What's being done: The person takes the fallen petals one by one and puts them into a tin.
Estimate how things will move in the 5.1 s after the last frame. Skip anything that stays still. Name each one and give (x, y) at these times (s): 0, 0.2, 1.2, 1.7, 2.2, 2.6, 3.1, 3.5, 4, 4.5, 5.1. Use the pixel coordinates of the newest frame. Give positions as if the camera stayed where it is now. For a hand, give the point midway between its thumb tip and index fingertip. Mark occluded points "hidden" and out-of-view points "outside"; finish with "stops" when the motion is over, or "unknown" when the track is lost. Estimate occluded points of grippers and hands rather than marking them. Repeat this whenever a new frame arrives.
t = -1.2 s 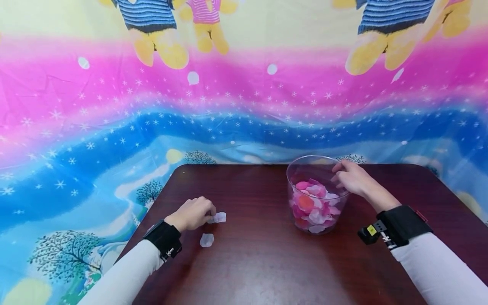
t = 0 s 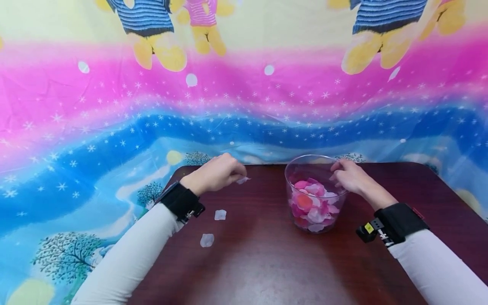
pale pink petal: (242, 180) (276, 171) hidden hidden hidden hidden hidden hidden hidden hidden hidden
pale pink petal: (220, 215) (220, 215) (220, 215) (220, 215) (220, 216) (218, 209) (257, 174) (304, 174) hidden hidden hidden
left hand: (246, 181) (278, 172) (284, 168) (226, 204) (220, 217) (221, 209) (259, 176) (305, 173) (309, 179) (271, 174) (209, 241)

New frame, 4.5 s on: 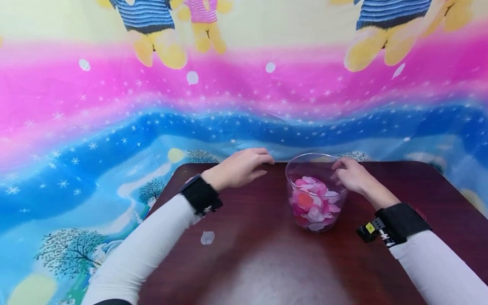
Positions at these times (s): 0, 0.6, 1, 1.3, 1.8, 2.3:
pale pink petal: (207, 238) (206, 237) (208, 236) (209, 236) (262, 179) hidden
left hand: (271, 172) (209, 239) (211, 242) (212, 240) (265, 185) unknown

